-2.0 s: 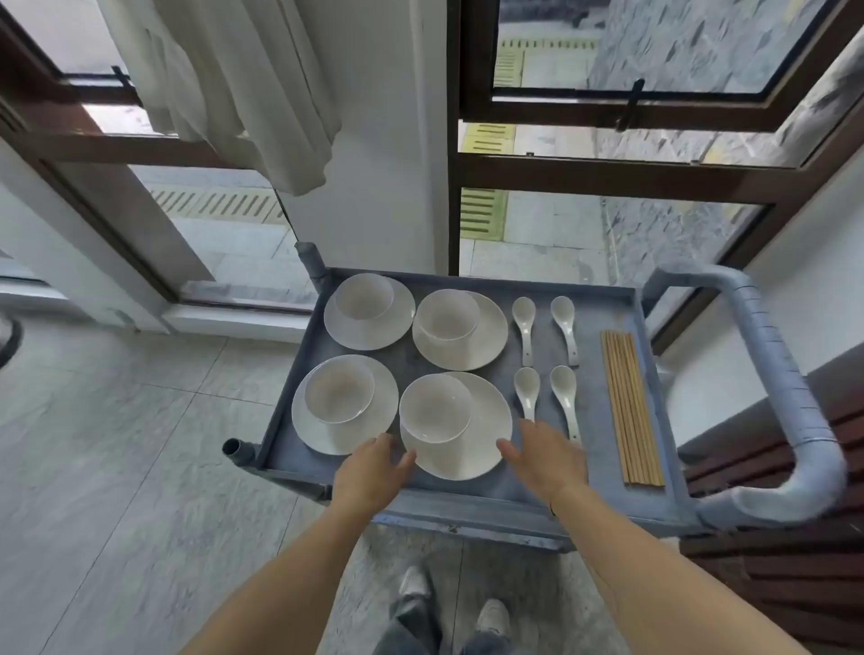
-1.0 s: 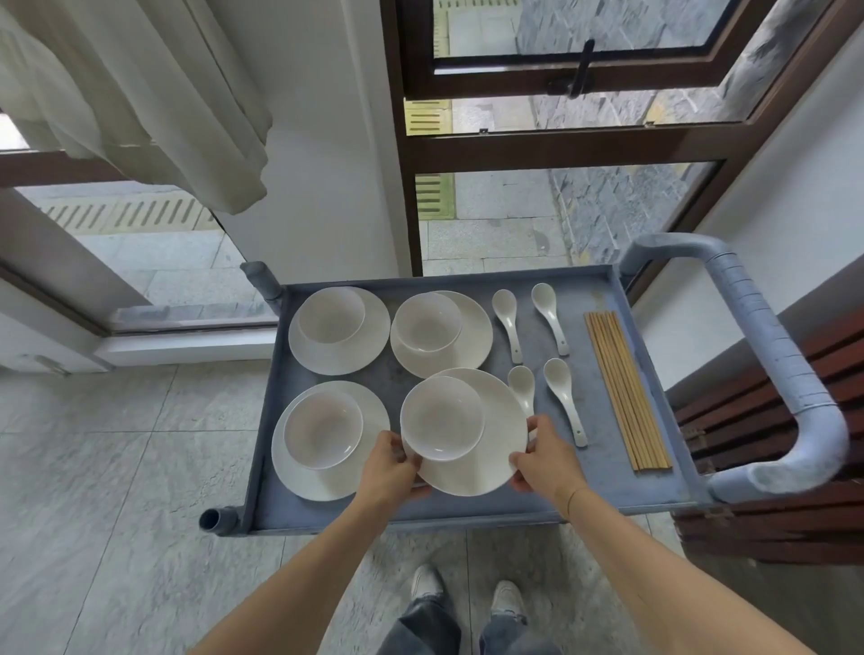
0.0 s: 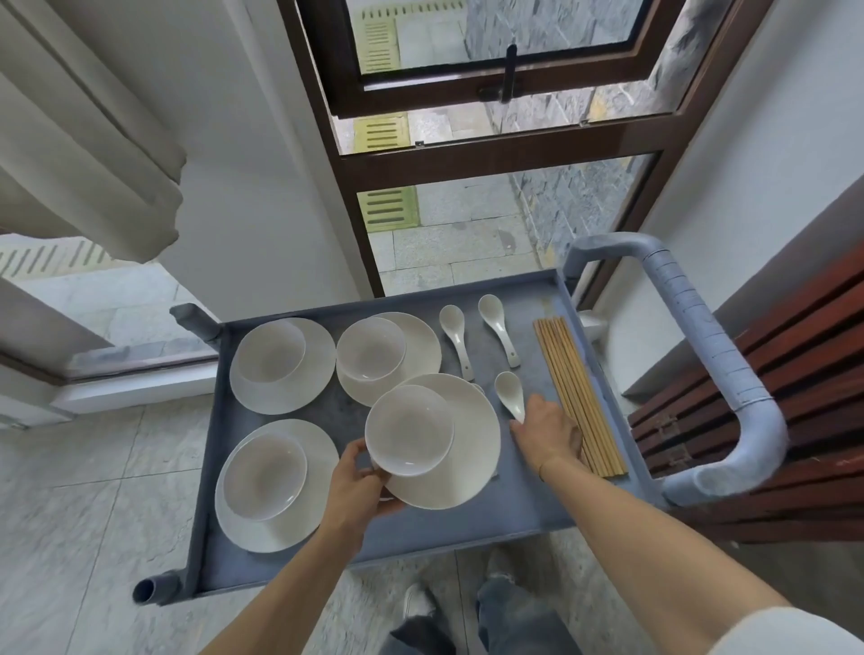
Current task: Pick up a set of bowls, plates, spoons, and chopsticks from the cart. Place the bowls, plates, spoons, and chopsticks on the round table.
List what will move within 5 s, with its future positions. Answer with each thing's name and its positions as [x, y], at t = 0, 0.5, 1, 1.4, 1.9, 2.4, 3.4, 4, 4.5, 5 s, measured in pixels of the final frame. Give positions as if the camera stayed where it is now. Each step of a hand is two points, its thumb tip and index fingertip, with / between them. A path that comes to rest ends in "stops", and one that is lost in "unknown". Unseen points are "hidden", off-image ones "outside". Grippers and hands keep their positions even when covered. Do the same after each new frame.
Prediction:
white plate: [437, 442] [446, 421] [445, 416] [442, 419] [440, 415] [435, 413] [362, 471] outside outside hidden
white bowl: [409, 431] [417, 411] [416, 407] [413, 409] [412, 406] [406, 401] [323, 462] outside hidden hidden
white soup spoon: [513, 400] [547, 382] [561, 388] [553, 384] [537, 390] [541, 386] [442, 390] [210, 628] outside hidden
pair of wooden chopsticks: hidden hidden hidden hidden [555, 411] [546, 384] [428, 401] outside outside hidden
left hand: [387, 474]/[384, 444] [397, 457]/[393, 423] [395, 454]/[391, 419] [393, 454]/[388, 421] [390, 451]/[384, 417] [383, 448]/[379, 414] [308, 512]/[296, 487] outside unknown
right hand: [514, 418]/[531, 415] [553, 402]/[565, 402] [561, 407]/[575, 410] [565, 402]/[573, 405] [556, 402]/[560, 409] [550, 407]/[561, 407] [411, 433]/[426, 435] outside outside unknown

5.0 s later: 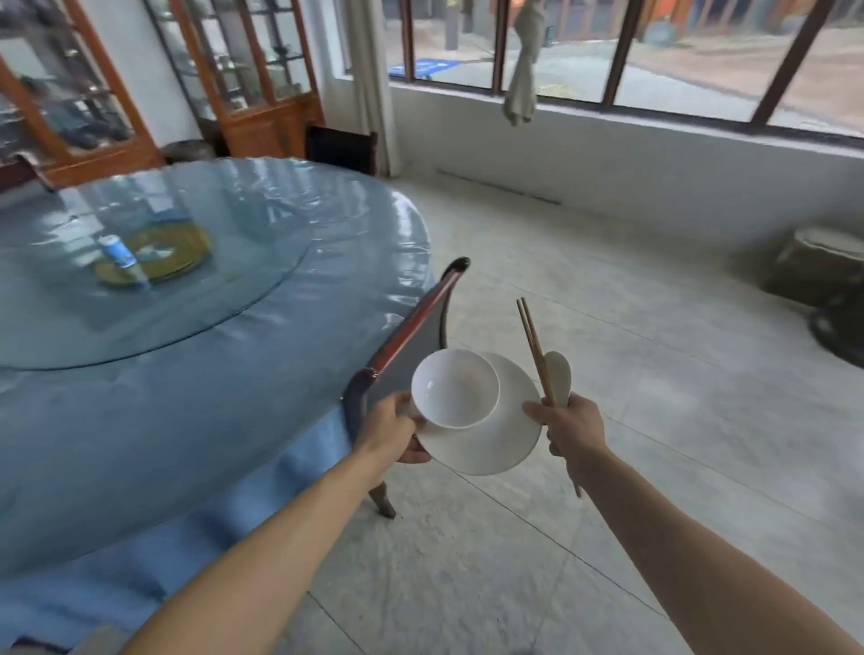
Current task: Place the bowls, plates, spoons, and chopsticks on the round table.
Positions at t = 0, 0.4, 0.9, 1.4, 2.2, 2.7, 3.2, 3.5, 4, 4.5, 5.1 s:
white plate: [478, 415] [424, 345] [406, 294] [354, 273] [343, 305] [342, 308] [339, 295] stops
white bowl: [455, 389] [400, 333] [381, 291] [335, 277] [329, 318] stops
white soup spoon: [558, 380] [478, 308] [443, 259] [382, 249] [359, 290] [360, 287] [343, 291] [348, 304] [328, 303] [329, 312] [331, 303]
pair of wooden chopsticks: [545, 384] [470, 307] [438, 256] [374, 241] [353, 275] [351, 270] [347, 258] [350, 266] [339, 262] [337, 274] [365, 259]
left hand: [420, 422]/[420, 397] [380, 363]/[377, 346] [372, 313]/[363, 301] [329, 291]/[321, 283] [327, 332]/[320, 322] [325, 336]/[316, 333] [341, 290]/[342, 289] [343, 289]/[352, 291] [342, 290]/[342, 294] [348, 297]/[342, 294] [360, 285]/[359, 292]
right hand: [527, 411]/[541, 413] [461, 332]/[471, 330] [430, 273]/[438, 270] [379, 259]/[382, 255] [361, 293]/[364, 290] [360, 288]/[365, 287] [351, 280]/[342, 277] [357, 285]/[349, 292] [347, 281]/[353, 289] [340, 291]/[354, 301] [360, 263]/[369, 280]

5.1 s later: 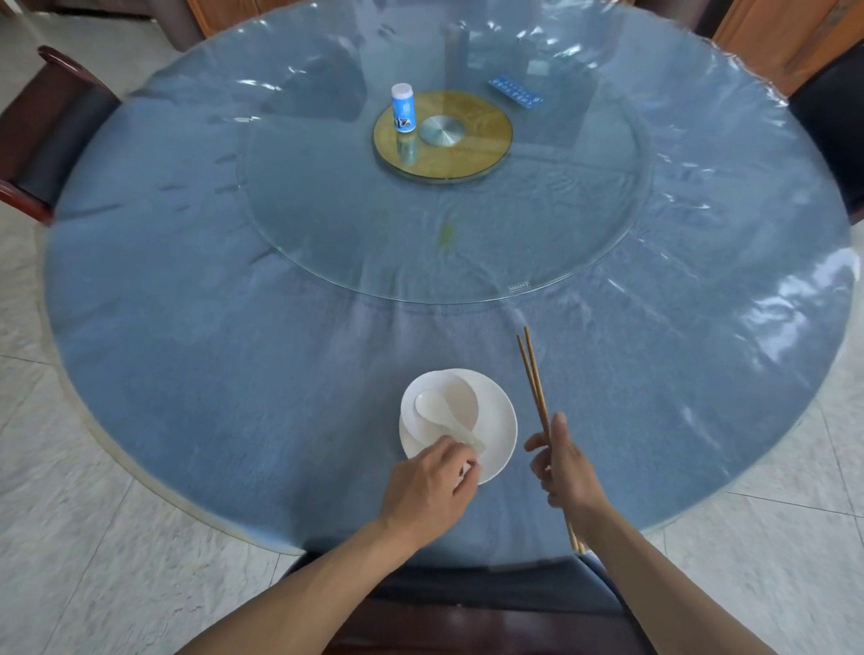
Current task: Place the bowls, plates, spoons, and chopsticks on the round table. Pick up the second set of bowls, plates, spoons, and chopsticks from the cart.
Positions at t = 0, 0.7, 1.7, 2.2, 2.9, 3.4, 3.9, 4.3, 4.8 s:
pair of wooden chopsticks: [548, 432] [505, 451] [488, 444] [490, 441] [494, 428] hidden hidden hidden hidden
left hand: [478, 469]/[469, 473] [520, 524]/[524, 543] [488, 514]/[492, 530] [491, 510]/[487, 523] [392, 550]/[368, 521] outside unknown
right hand: [546, 419]/[525, 454] [502, 451]/[487, 472] [491, 490]/[492, 495] [494, 490]/[496, 496] [450, 538]/[447, 520] outside unknown

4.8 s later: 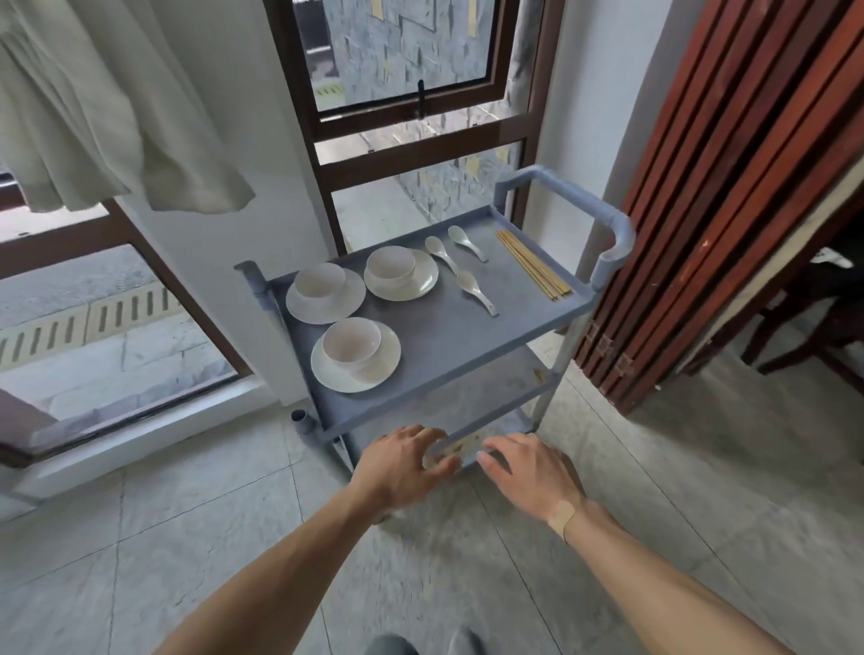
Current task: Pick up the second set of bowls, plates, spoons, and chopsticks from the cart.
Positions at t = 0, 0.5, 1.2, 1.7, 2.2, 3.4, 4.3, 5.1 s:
white plate: [355, 357] [355, 357] [355, 357] [359, 358] [371, 341] [436, 293] [455, 273] [442, 275]
white bowl: [351, 343] [351, 343] [351, 343] [353, 353] [367, 336] [432, 289] [452, 271] [439, 271]
white soup spoon: [474, 290] [474, 290] [474, 290] [474, 290] [474, 290] [473, 279] [518, 265] [504, 256]
left hand: [460, 451]/[446, 428] [438, 361]/[427, 356] [335, 347]/[332, 357] [337, 382]/[324, 391] [352, 366]/[338, 364] [414, 310]/[405, 298] [431, 291]/[425, 277] [417, 294]/[410, 281]
right hand: [483, 447]/[486, 441] [458, 350]/[462, 345] [389, 328]/[390, 324] [393, 342]/[378, 332] [410, 329]/[390, 312] [478, 287]/[486, 288] [528, 271]/[535, 273] [517, 264]/[521, 272]

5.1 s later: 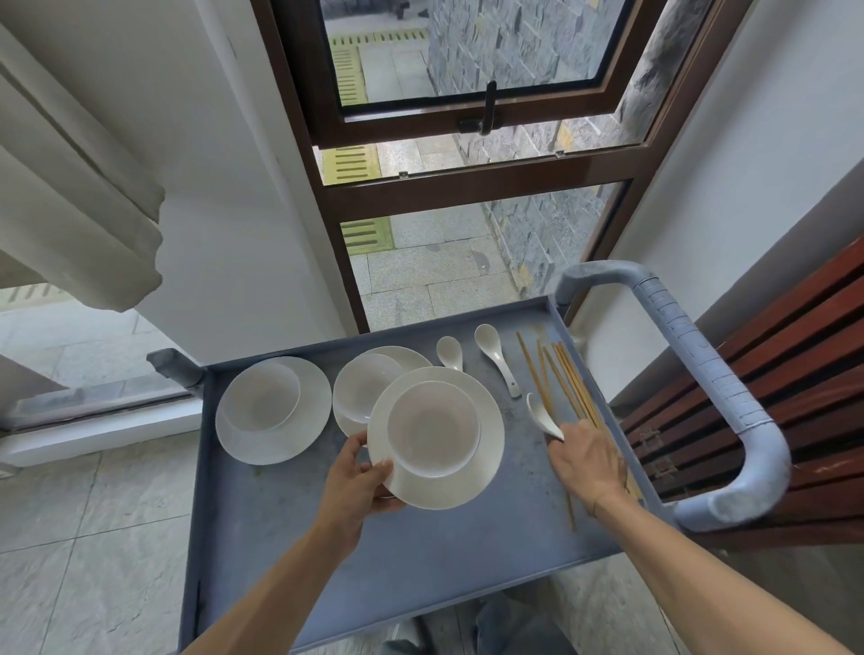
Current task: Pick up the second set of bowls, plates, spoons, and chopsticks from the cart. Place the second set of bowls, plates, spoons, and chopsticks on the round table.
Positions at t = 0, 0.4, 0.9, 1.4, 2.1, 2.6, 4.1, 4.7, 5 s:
white plate: [436, 439] [393, 464] [306, 544] outside hidden hidden hidden hidden hidden
white bowl: [433, 429] [393, 449] [299, 530] outside hidden hidden hidden hidden hidden
white soup spoon: [544, 417] [487, 414] [386, 438] outside hidden hidden hidden hidden hidden
pair of wooden chopsticks: [552, 419] [471, 412] [369, 444] outside hidden hidden hidden hidden hidden
left hand: [388, 465]/[384, 438] [345, 490]/[340, 462] [254, 603]/[241, 575] outside unknown
right hand: [561, 434]/[565, 452] [460, 431]/[461, 443] [363, 488]/[370, 489] outside unknown

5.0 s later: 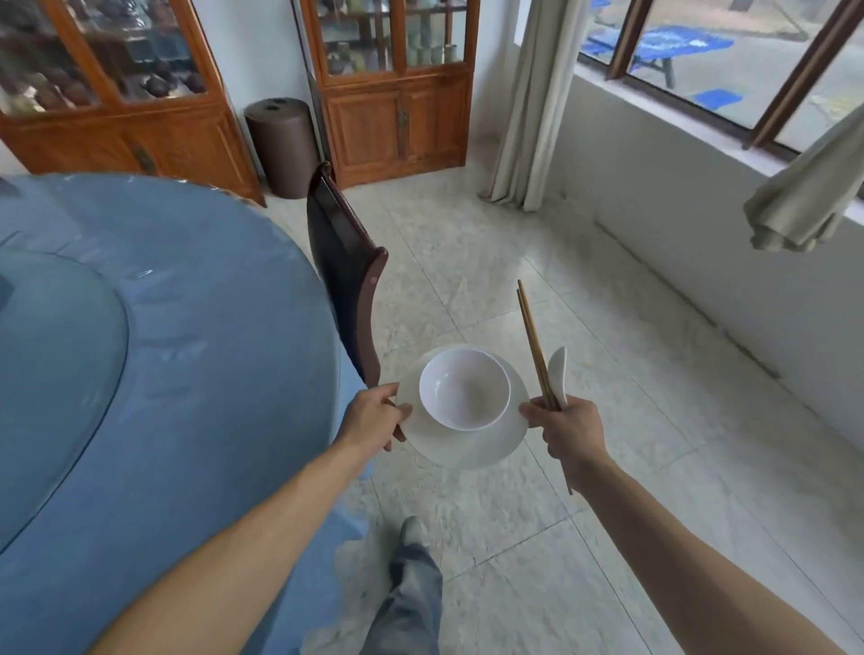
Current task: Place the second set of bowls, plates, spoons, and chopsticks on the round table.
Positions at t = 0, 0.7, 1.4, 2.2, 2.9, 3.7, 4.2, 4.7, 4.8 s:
white plate: [464, 408] [424, 236] [362, 182] [249, 224] [249, 280] [248, 294] [241, 272] stops
white bowl: [464, 389] [425, 219] [354, 168] [238, 215] [241, 277] [242, 291] [234, 265] stops
white soup spoon: [559, 375] [493, 203] [390, 137] [241, 176] [218, 250] [219, 268] [220, 240] [248, 262] [250, 266]
pair of wooden chopsticks: [543, 375] [481, 209] [384, 143] [240, 183] [218, 256] [218, 273] [203, 240] [228, 257] [229, 260]
left hand: [404, 409]/[415, 390] [380, 238]/[387, 223] [335, 204]/[336, 197] [239, 255]/[242, 244] [261, 304]/[255, 305] [260, 317]/[260, 316] [249, 291]/[248, 289] [256, 250]/[262, 247] [258, 257]/[263, 253]
right hand: [526, 410]/[529, 413] [468, 234]/[471, 233] [388, 165]/[391, 162] [253, 202]/[255, 196] [238, 261]/[242, 257] [236, 271]/[242, 271] [216, 226]/[232, 242] [251, 259]/[254, 255] [252, 260]/[256, 257]

